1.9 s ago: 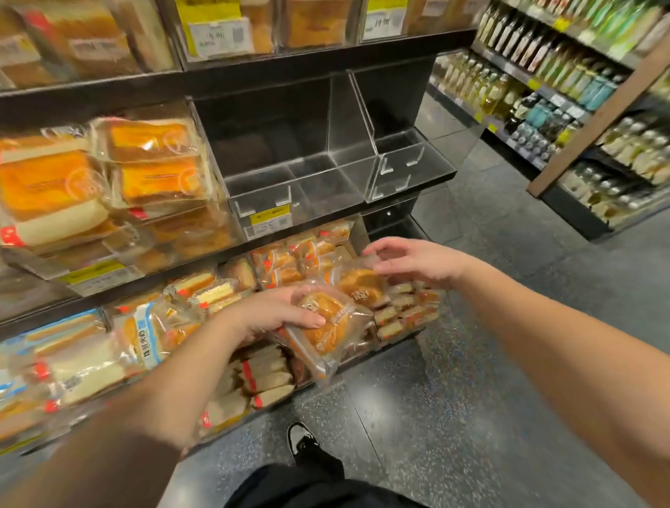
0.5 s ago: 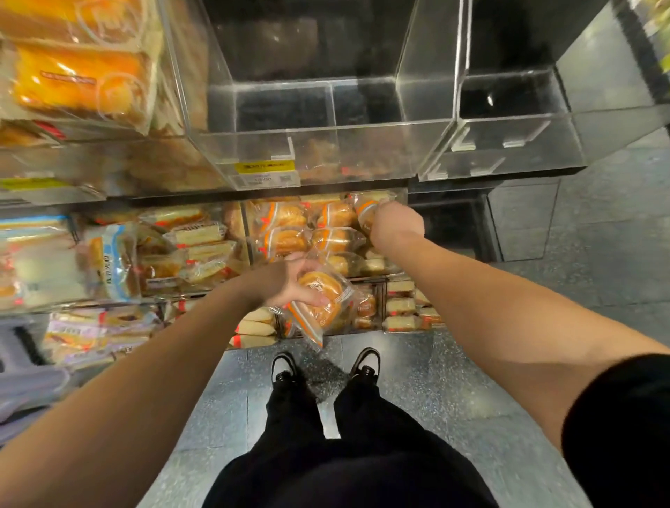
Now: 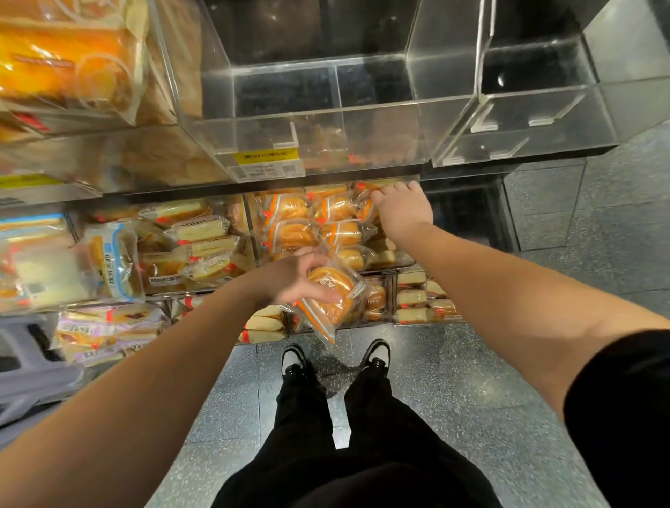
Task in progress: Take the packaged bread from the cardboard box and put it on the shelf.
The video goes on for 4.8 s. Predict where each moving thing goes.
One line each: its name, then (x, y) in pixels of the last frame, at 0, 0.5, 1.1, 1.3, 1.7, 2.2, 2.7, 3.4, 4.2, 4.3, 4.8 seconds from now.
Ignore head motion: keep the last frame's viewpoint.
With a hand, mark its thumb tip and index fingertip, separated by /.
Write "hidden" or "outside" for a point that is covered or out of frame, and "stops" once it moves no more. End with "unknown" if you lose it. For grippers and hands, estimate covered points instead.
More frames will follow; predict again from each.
round bun in clear orange-striped wrapper: (330, 293) (329, 292) (336, 287) (358, 288) (390, 273) (393, 303) (412, 230) (378, 230) (376, 231) (375, 232) (388, 230)
round bun in clear orange-striped wrapper: hidden hidden hidden hidden (346, 308) (343, 310) (338, 310) (328, 304) (332, 299) (332, 299) (370, 282)
left hand: (341, 294)/(334, 262) (341, 293)/(333, 260) (350, 287)/(338, 255) (380, 294)/(362, 250) (382, 284)/(361, 249) (391, 304)/(380, 264) (364, 292)/(356, 290) (346, 277)/(344, 282) (342, 276)/(345, 275) (341, 277)/(347, 277) (357, 269)/(349, 224)
right hand: (394, 216)/(378, 192) (397, 217)/(380, 184) (371, 217)/(370, 212) (356, 276)/(352, 263) (401, 275)/(392, 257) (406, 313)/(399, 289) (416, 240)/(422, 223) (389, 237)/(378, 207) (389, 239)/(389, 221) (391, 238)/(389, 220) (399, 228)/(403, 213)

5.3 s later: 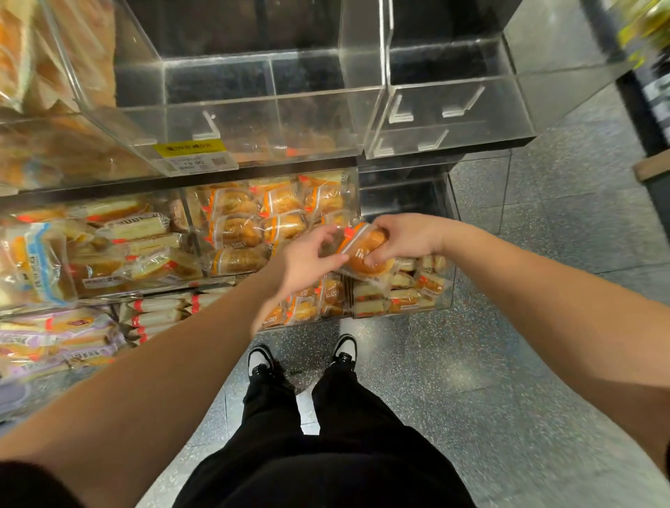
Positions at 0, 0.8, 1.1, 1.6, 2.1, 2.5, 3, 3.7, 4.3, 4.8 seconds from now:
round bun in clear orange-striped wrapper: (365, 249) (326, 246) (321, 247) (327, 248) (332, 245) (330, 246) (331, 246) (322, 255) hidden hidden
left hand: (347, 251)/(339, 220) (308, 252)/(310, 220) (309, 253)/(306, 227) (311, 258)/(315, 233) (324, 255)/(313, 236) (320, 255)/(309, 243) (303, 257)/(304, 256) (252, 270)/(251, 251) outside outside
right hand: (364, 264)/(367, 242) (345, 245)/(331, 222) (333, 255)/(325, 227) (338, 260)/(327, 229) (348, 251)/(342, 231) (349, 249)/(340, 237) (354, 249)/(350, 239) (330, 244)/(325, 218) outside outside

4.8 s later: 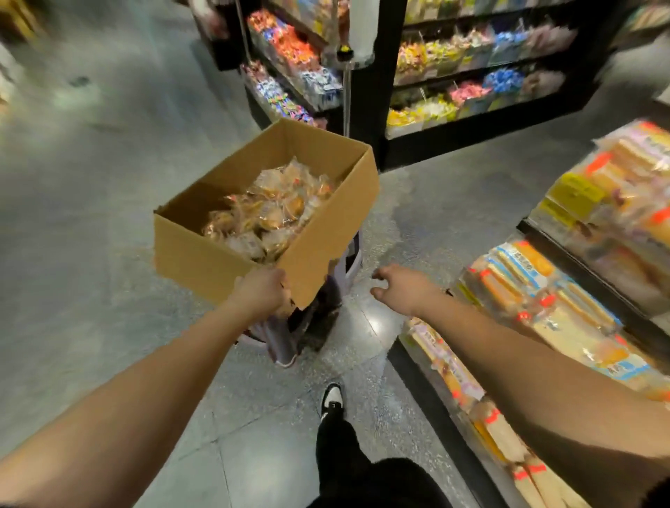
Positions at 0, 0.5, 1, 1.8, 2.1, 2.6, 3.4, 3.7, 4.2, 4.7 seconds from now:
round bun in clear orange-striped wrapper: hidden hidden (233, 236) (230, 230) (233, 186) (270, 162) (543, 366) outside outside outside
round bun in clear orange-striped wrapper: hidden hidden (288, 197) (285, 203) (283, 173) (311, 182) (624, 453) outside outside outside
left hand: (288, 289)/(286, 287) (246, 234)/(239, 238) (251, 258)/(254, 239) (245, 245)/(255, 228) (236, 189)/(236, 189) (272, 151)/(282, 163) (552, 367)/(552, 370) outside outside outside
right hand: (371, 286)/(373, 273) (300, 217)/(301, 217) (297, 209)/(292, 196) (293, 206)/(291, 194) (280, 176)/(294, 176) (318, 176)/(320, 187) (623, 469)/(620, 442) outside outside outside

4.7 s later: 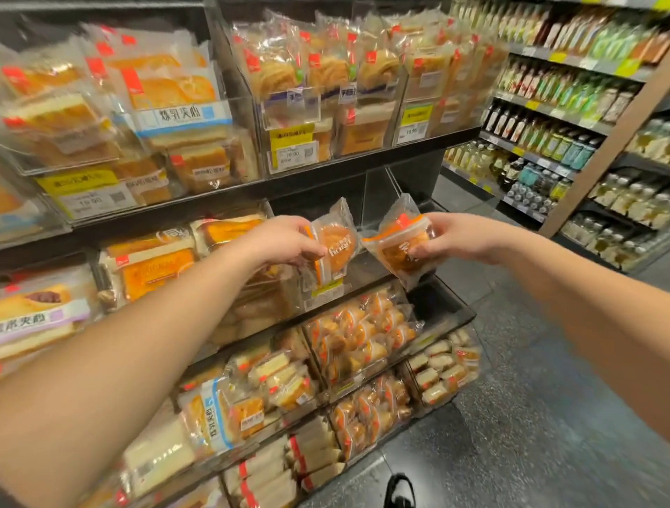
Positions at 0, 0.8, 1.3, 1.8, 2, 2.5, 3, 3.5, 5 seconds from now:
round bun in clear orange-striped wrapper: (331, 245) (321, 241) (310, 240) (297, 236) (297, 235) (295, 234) (300, 232) (302, 249) (302, 249)
round bun in clear orange-striped wrapper: (403, 246) (355, 230) (334, 236) (327, 234) (323, 235) (321, 233) (328, 229) (323, 237) (323, 237)
left hand: (332, 249)/(323, 239) (316, 238)/(311, 234) (296, 245)/(293, 235) (302, 249)/(295, 247) (298, 250)/(284, 238) (302, 250)/(284, 238) (316, 246)/(308, 245) (299, 256)/(288, 244) unknown
right hand: (406, 257)/(403, 239) (365, 234)/(356, 219) (344, 237)/(336, 221) (333, 232)/(328, 218) (326, 232)/(319, 215) (330, 231)/(334, 229) (345, 227)/(341, 224) (328, 236)/(324, 230) unknown

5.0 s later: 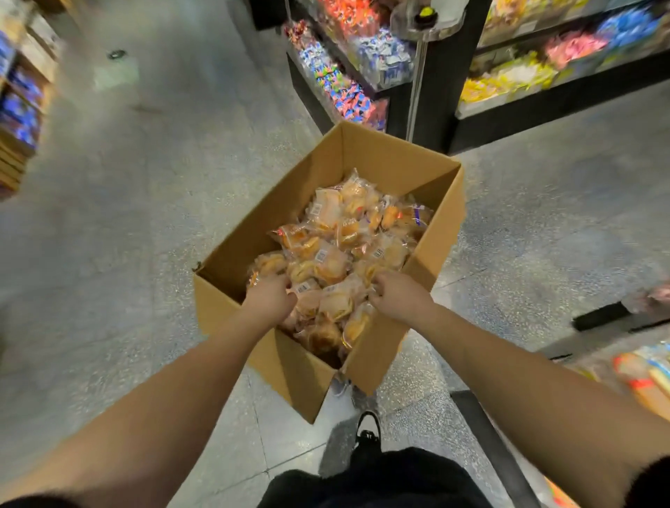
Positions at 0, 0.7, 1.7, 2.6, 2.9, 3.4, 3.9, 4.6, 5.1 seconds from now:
round bun in clear orange-striped wrapper: (269, 265) (276, 252) (278, 221) outside outside hidden hidden hidden hidden
round bun in clear orange-striped wrapper: (330, 262) (318, 251) (331, 232) outside hidden hidden hidden hidden hidden
left hand: (291, 293)/(290, 285) (280, 270)/(275, 252) (284, 221)/(291, 207) outside outside unknown
right hand: (371, 294)/(376, 291) (315, 278)/(335, 251) (341, 255)/(346, 255) outside unknown

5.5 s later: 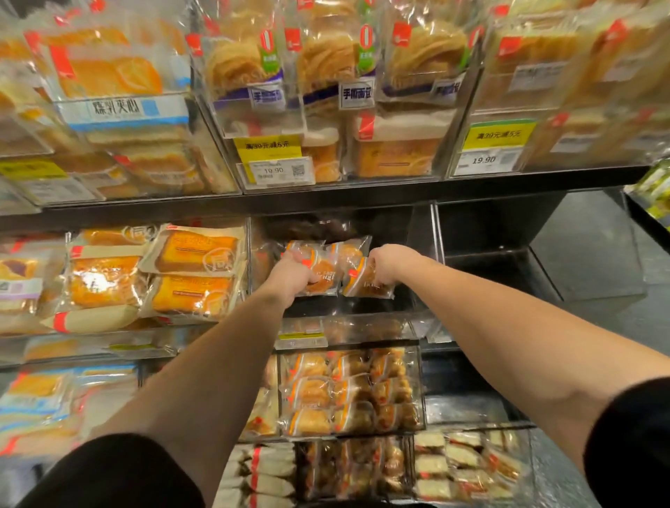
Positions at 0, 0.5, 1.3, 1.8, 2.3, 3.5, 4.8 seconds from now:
round bun in clear orange-striped wrapper: (366, 277) (366, 280) (350, 276) (343, 277) (345, 277) hidden hidden
left hand: (319, 278)/(299, 255) (300, 275)/(303, 247) (291, 282)/(298, 257) (285, 288)/(293, 253) (292, 275)/(297, 251) outside outside
right hand: (381, 278)/(375, 267) (382, 281)/(371, 263) (359, 275)/(356, 253) (348, 276)/(350, 256) (357, 280)/(359, 245) outside outside

